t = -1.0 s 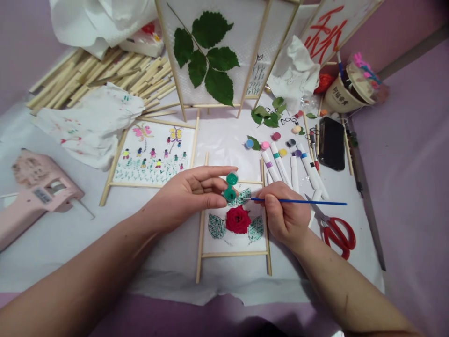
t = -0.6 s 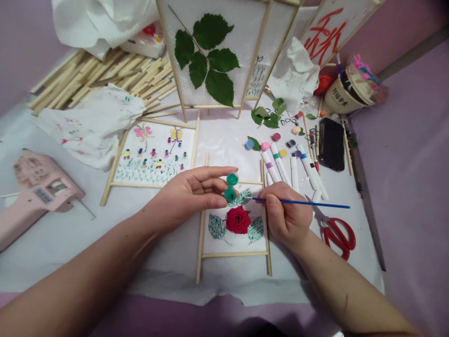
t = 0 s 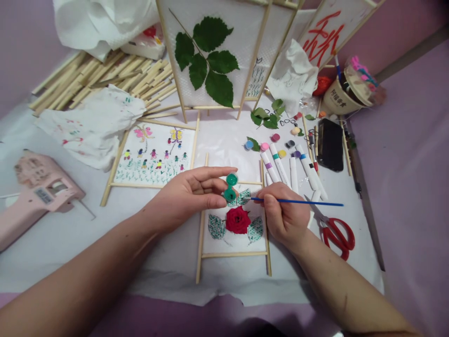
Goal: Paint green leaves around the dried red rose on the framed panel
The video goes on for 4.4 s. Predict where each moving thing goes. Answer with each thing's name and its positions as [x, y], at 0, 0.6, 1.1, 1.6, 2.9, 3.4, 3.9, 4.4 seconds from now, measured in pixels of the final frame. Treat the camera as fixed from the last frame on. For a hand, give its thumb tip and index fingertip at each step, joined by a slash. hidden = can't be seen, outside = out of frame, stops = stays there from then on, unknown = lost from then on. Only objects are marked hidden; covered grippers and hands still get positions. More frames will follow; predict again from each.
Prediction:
thin blue paintbrush: [293, 201] [293, 199] [292, 199] [295, 199] [289, 200] [283, 197] [286, 199] [308, 204]
right hand: [265, 198]/[257, 203] [266, 195]/[258, 200] [266, 195]/[257, 198] [268, 194]/[259, 199] [267, 194]/[258, 200] [267, 195]/[258, 201] [268, 196]/[260, 203] [290, 196]/[277, 193]

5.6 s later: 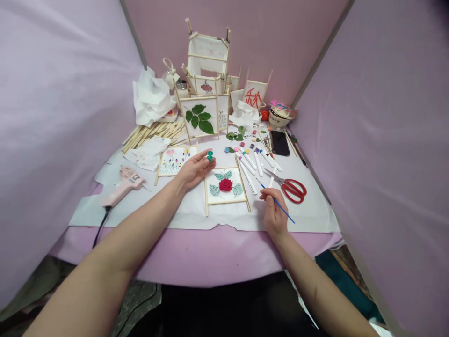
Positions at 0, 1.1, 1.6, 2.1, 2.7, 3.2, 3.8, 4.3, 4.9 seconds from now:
small green paint pot with flip lid: [210, 156] [209, 177] [209, 183] [217, 187] [221, 192] [221, 191] [208, 157] stops
thin blue paintbrush: [277, 203] [291, 177] [270, 195] [262, 195] [254, 195] [252, 196] [250, 148] [238, 157] [238, 157]
left hand: [213, 160]/[211, 151] [211, 183]/[208, 167] [212, 189]/[205, 173] [219, 195]/[215, 178] [222, 199]/[222, 184] [223, 198]/[223, 183] [212, 164]/[208, 151] stops
right hand: [270, 197]/[262, 192] [278, 176]/[268, 176] [262, 197]/[252, 191] unknown

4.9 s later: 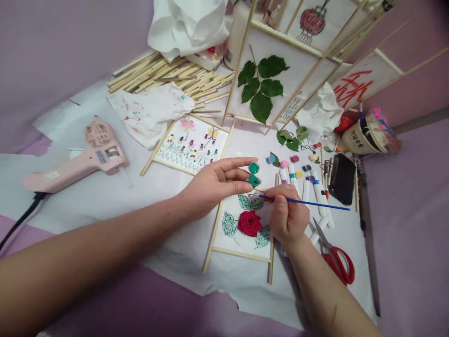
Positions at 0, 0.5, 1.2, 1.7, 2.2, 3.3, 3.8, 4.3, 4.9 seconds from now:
small green paint pot with flip lid: [253, 177] [254, 176] [253, 176] [253, 175] [253, 176] [253, 175] [255, 181] [257, 192] [255, 187]
thin blue paintbrush: [300, 201] [298, 201] [298, 201] [300, 202] [298, 201] [297, 202] [327, 230] [325, 235] [335, 218]
left hand: [255, 189]/[258, 162] [254, 188]/[257, 161] [255, 187]/[257, 160] [255, 188]/[257, 160] [255, 187]/[256, 160] [255, 187]/[256, 161] [256, 193]/[259, 166] [260, 207]/[263, 180] [258, 201]/[260, 173]
right hand: [276, 198]/[265, 198] [275, 197]/[264, 198] [276, 197]/[265, 199] [275, 198]/[265, 198] [275, 197]/[265, 199] [275, 198]/[265, 200] [309, 221]/[294, 209] [300, 222]/[286, 209] [313, 209]/[299, 203]

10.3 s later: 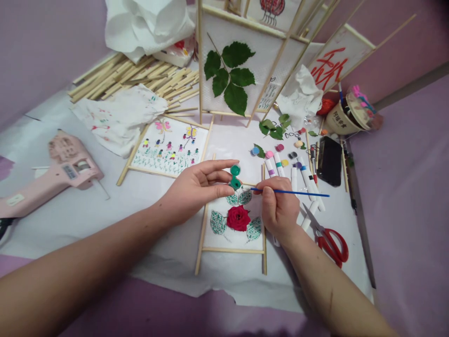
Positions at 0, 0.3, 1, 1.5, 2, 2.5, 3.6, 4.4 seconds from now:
small green paint pot with flip lid: [235, 180] [235, 180] [235, 179] [235, 180] [235, 179] [235, 179] [234, 172] [192, 215]
thin blue paintbrush: [286, 192] [285, 192] [286, 193] [284, 191] [287, 191] [283, 190] [299, 195] [372, 238]
left hand: [238, 190]/[238, 163] [238, 190]/[238, 162] [238, 189]/[238, 163] [239, 190]/[238, 163] [239, 191]/[238, 163] [237, 190]/[238, 163] [238, 186]/[236, 156] [198, 234]/[192, 190]
right hand: [265, 189]/[256, 192] [265, 189]/[255, 193] [265, 189]/[255, 193] [265, 189]/[255, 192] [267, 188]/[257, 191] [265, 187]/[256, 190] [284, 189]/[271, 192] [363, 226]/[332, 219]

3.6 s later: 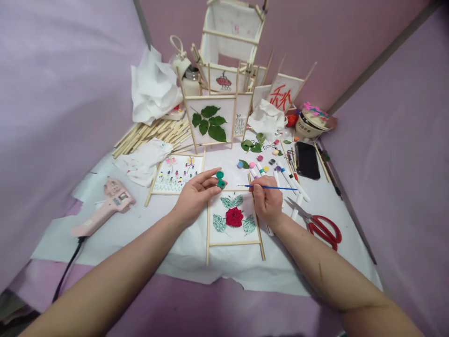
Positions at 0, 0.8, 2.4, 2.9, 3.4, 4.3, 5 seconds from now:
small green paint pot with flip lid: [220, 181] [195, 210] [207, 235] [211, 237] [226, 229] [232, 238] [217, 214]
thin blue paintbrush: [267, 187] [310, 202] [312, 286] [318, 293] [333, 302] [291, 277] [300, 252]
left hand: [224, 189]/[220, 170] [199, 220]/[193, 196] [208, 244]/[201, 214] [213, 247]/[206, 217] [227, 243]/[225, 211] [234, 251]/[236, 222] [222, 226]/[218, 197]
right hand: [257, 185]/[249, 190] [300, 195]/[286, 197] [287, 283]/[272, 278] [289, 281]/[278, 281] [296, 282]/[279, 273] [265, 260]/[253, 251] [272, 247]/[260, 247]

